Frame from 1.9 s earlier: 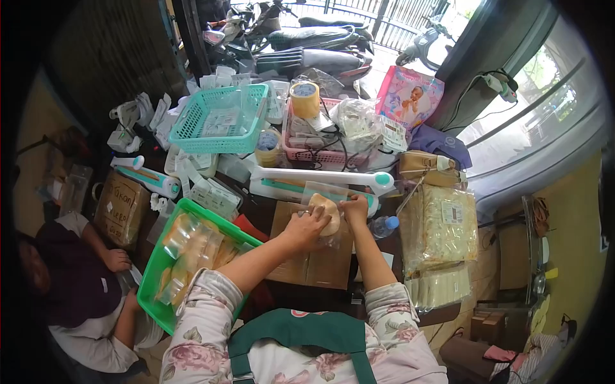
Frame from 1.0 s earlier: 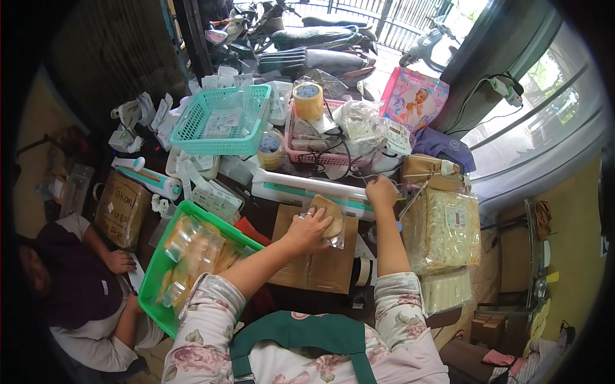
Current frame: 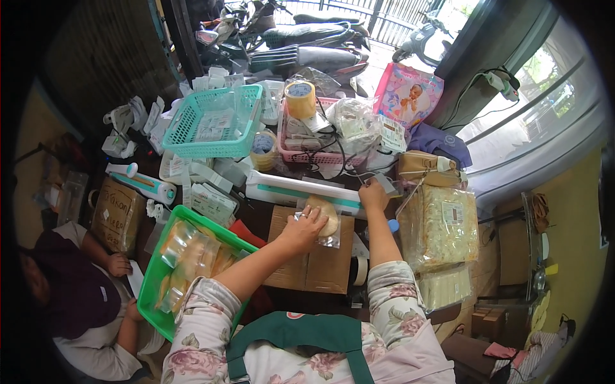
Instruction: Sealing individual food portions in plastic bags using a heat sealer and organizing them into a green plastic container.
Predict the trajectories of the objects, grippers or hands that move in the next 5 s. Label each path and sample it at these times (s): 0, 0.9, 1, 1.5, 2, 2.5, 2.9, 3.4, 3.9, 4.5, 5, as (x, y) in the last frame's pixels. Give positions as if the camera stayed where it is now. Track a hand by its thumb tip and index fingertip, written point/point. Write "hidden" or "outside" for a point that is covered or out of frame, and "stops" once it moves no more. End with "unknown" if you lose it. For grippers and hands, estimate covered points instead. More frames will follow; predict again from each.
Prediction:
flatbread in clear plastic bag: (322, 218) (323, 218) (323, 218) (322, 218) (322, 216) (323, 217) (322, 216) (323, 216) (329, 216) (290, 262) (205, 307)
left hand: (316, 242)/(325, 217) (311, 238)/(327, 216) (311, 238)/(327, 216) (312, 236)/(328, 215) (313, 236)/(327, 216) (314, 236)/(327, 216) (313, 237)/(327, 217) (313, 236)/(327, 215) (325, 227)/(330, 212) (281, 303)/(286, 284) (195, 332)/(185, 324)
right hand: (366, 185)/(368, 184) (369, 184)/(370, 182) (369, 184)/(370, 182) (369, 185)/(370, 182) (369, 185)/(369, 183) (369, 185)/(370, 183) (369, 184)/(370, 182) (369, 185)/(370, 183) (384, 169)/(393, 160) (308, 256)/(304, 242) (213, 308)/(202, 299)

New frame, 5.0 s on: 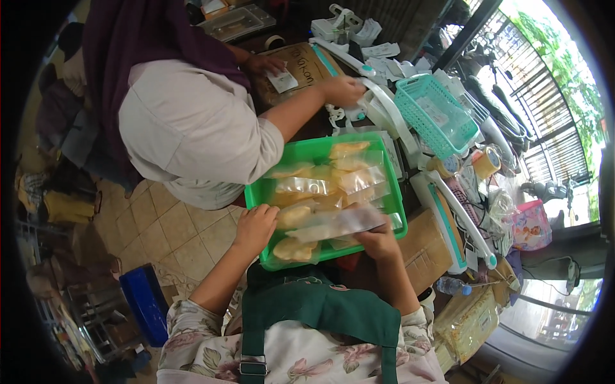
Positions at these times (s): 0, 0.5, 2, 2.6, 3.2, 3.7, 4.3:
flatbread in clear plastic bag: (338, 223) (299, 247) (298, 254) stops
left hand: (275, 225)/(276, 211) (273, 246)/(279, 240) (267, 191)/(266, 188) (263, 174)/(261, 173) (286, 213)/(283, 205) (295, 229)/(305, 220) (314, 230)/(314, 227)
right hand: (351, 231)/(350, 216) (343, 245)/(330, 238) (308, 227)/(293, 215) (311, 218)/(299, 197) (314, 214)/(307, 207) (348, 242)/(345, 238) (362, 223)/(352, 209)

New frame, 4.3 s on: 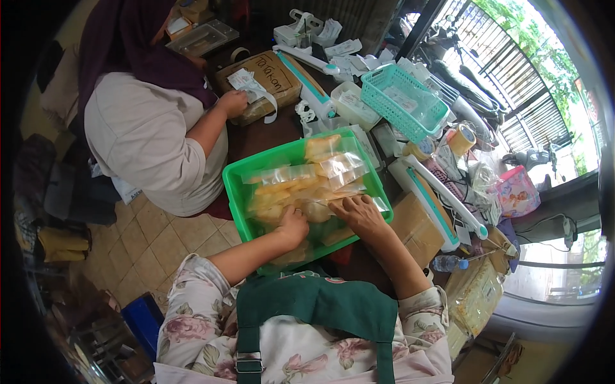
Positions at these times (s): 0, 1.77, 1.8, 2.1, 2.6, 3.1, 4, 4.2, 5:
flatbread in clear plastic bag: (325, 211) (402, 230) (403, 232) (403, 232) (409, 224) (410, 222) (407, 222) (407, 221) (416, 222)
left hand: (300, 231)/(300, 228) (418, 202)/(415, 205) (420, 201)/(417, 206) (419, 206)/(413, 207) (415, 199)/(411, 193) (416, 199)/(410, 190) (413, 196)/(405, 195) (413, 194)/(405, 194) (419, 233)/(427, 204)
right hand: (345, 215)/(333, 204) (434, 221)/(428, 218) (435, 222)/(429, 219) (427, 224)/(427, 225) (429, 219)/(436, 225) (431, 217)/(437, 225) (430, 219)/(435, 226) (433, 219)/(437, 225) (429, 223)/(434, 228)

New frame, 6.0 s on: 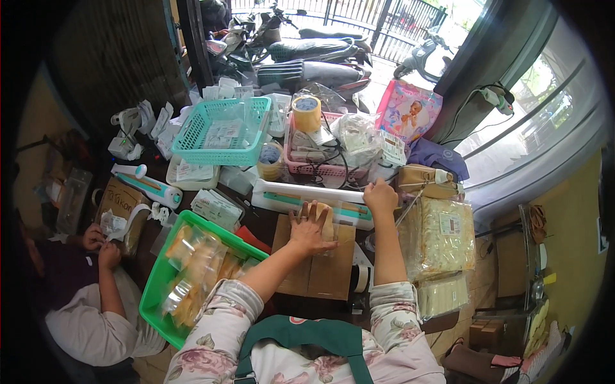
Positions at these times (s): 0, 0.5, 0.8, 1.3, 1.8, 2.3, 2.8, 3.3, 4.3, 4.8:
right hand: (370, 185)/(377, 187) (367, 190)/(373, 191) (366, 191)/(372, 192) (367, 194)/(371, 193) (366, 193)/(371, 193) (366, 196)/(369, 196) stops

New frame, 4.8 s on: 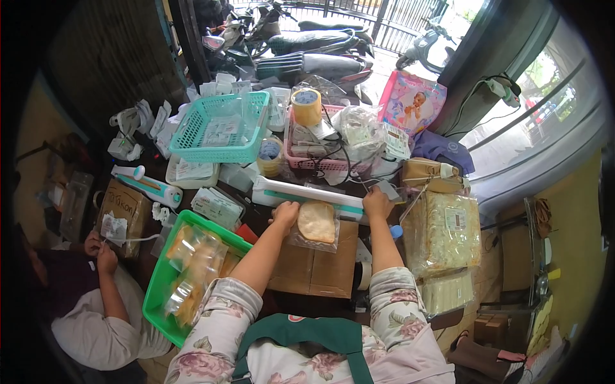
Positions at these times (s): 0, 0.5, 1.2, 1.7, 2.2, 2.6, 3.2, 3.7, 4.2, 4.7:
flatbread in clear plastic bag: (316, 222) (323, 222) (326, 220) (326, 221) (330, 212) (331, 231) (208, 268) (231, 340) (230, 334) hidden
white and teal heat sealer: (312, 197) (314, 197) (314, 195) (315, 195) (318, 187) (308, 197) (288, 219) (288, 219) (288, 219) hidden
left hand: (296, 205)/(293, 206) (299, 203)/(298, 206) (302, 202)/(301, 205) (303, 202)/(301, 204) (307, 199)/(303, 199) (312, 210)/(313, 212) (154, 284)/(156, 275) (210, 333)/(205, 325) (196, 318)/(191, 317) unknown
right hand: (371, 193)/(372, 191) (373, 193)/(375, 190) (375, 191)/(377, 189) (376, 191)/(377, 189) (379, 169)/(383, 167) (366, 182)/(369, 174) (222, 273)/(214, 255) (231, 341)/(221, 337) (255, 290)/(242, 284) (230, 276)/(220, 272)

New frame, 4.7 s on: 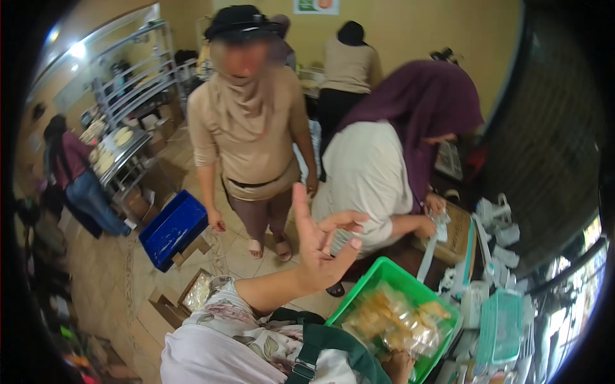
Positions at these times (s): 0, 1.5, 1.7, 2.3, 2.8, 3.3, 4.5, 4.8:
left hand: (359, 242)/(308, 189) (358, 323)/(368, 320) (358, 324)/(365, 320) (359, 323)/(372, 320) (374, 318)/(377, 315) (380, 317)/(387, 311) (379, 315)/(393, 309) (377, 317)/(386, 308)
right hand: (396, 343)/(399, 333) (405, 362)/(408, 356) (407, 360)/(412, 353) (390, 361)/(400, 347) (386, 353)/(403, 334) (328, 289)/(312, 257) (398, 306)/(406, 291) (400, 309)/(407, 299)

